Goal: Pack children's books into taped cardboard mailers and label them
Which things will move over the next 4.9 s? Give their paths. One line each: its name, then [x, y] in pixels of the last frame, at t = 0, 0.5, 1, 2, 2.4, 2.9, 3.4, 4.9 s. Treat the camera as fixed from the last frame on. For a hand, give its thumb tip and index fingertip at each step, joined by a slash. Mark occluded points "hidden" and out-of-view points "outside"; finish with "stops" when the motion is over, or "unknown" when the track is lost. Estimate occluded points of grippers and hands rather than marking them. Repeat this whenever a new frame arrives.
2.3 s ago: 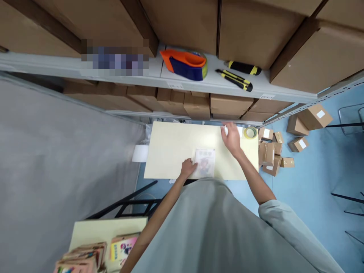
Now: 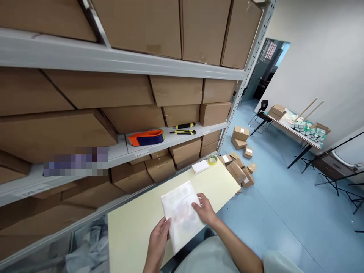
children's book in white foam wrap: [182, 215] [196, 203] [189, 208] [148, 232] [128, 231] [143, 231] [133, 226] [136, 220]
left hand: [174, 218]/[174, 216] [196, 211]/[191, 213] unknown
right hand: [190, 204]/[194, 199] [192, 232]/[189, 220] [196, 219]/[194, 216] [160, 221]/[163, 219] [138, 228]/[140, 230] unknown

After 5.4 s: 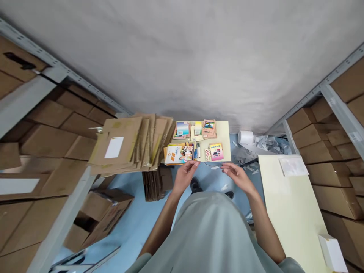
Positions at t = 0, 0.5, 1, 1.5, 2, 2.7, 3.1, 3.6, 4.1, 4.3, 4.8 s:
small cardboard mailer box: [115, 144] [112, 146] [116, 148] [148, 137] [242, 171] [294, 206] [303, 204] [300, 203] [302, 207] [302, 205] [300, 204]
left hand: [198, 163]/[198, 165] [125, 155]/[122, 153] [114, 159]/[117, 157] [110, 146]/[114, 145] [239, 166]/[238, 165] [312, 196]/[311, 199] [315, 188]/[317, 187] [300, 184]/[298, 182] [311, 199]/[314, 197] [304, 202]/[309, 198] [307, 191]/[310, 191]
right hand: [224, 170]/[221, 166] [143, 154]/[148, 153] [115, 158]/[124, 159] [158, 147]/[167, 140] [270, 182]/[271, 175] [325, 241]/[308, 235] [332, 239]/[312, 233] [330, 236]/[322, 234] [322, 230]/[319, 226] [325, 233]/[327, 231] [322, 229]/[321, 226]

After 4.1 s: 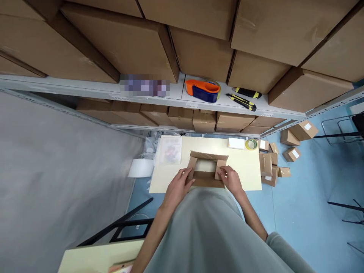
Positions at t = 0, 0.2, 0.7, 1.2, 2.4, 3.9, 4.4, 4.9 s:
orange and blue tape dispenser: [203, 90] [203, 90] [203, 90] [203, 90] [203, 90] [200, 88] [203, 103] [215, 174]
left hand: [194, 178]/[194, 169] [197, 185]/[196, 172] [189, 171]/[191, 163] [191, 171]/[192, 163] [193, 170]/[194, 162] [195, 174]/[198, 164] stops
right hand: [221, 172]/[219, 170] [222, 169]/[223, 162] [220, 170]/[219, 165] [221, 169]/[220, 162] [224, 171]/[221, 164] [197, 97]/[207, 92] [199, 112]/[209, 109] [215, 180]/[221, 179]

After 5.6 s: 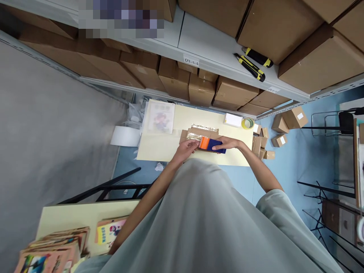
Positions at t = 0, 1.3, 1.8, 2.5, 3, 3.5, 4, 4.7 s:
small cardboard mailer box: [200, 139] [197, 139] [200, 139] [203, 141] [208, 143] [216, 145] stops
orange and blue tape dispenser: [212, 145] [214, 145] [212, 143] [214, 144] [218, 147] [245, 153] stops
left hand: [201, 143]/[199, 144] [179, 136]/[178, 138] [189, 138]/[187, 139] [203, 156]/[194, 132] [204, 152]/[199, 135] [209, 152]/[205, 135] stops
right hand: [212, 151]/[215, 151] [207, 151]/[217, 153] [203, 148]/[214, 150] [206, 150]/[214, 148] [212, 153]/[219, 150] [240, 156]/[247, 159] [248, 158]/[252, 161] [245, 157]/[253, 160]

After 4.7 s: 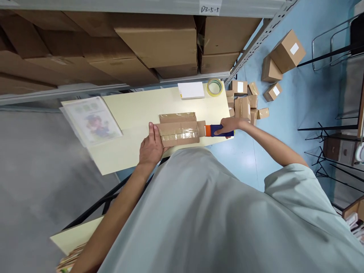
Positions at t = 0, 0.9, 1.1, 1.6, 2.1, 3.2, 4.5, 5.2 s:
small cardboard mailer box: [179, 131] [177, 132] [177, 132] [176, 134] [175, 133] [173, 132] [155, 142] [153, 135]
orange and blue tape dispenser: [219, 130] [208, 114] [162, 78] outside outside outside stops
right hand: [212, 137]/[225, 137] [203, 120]/[212, 119] [154, 89]/[175, 86] outside outside [188, 132]/[195, 123] [167, 140]/[177, 131] [170, 129]/[174, 126]

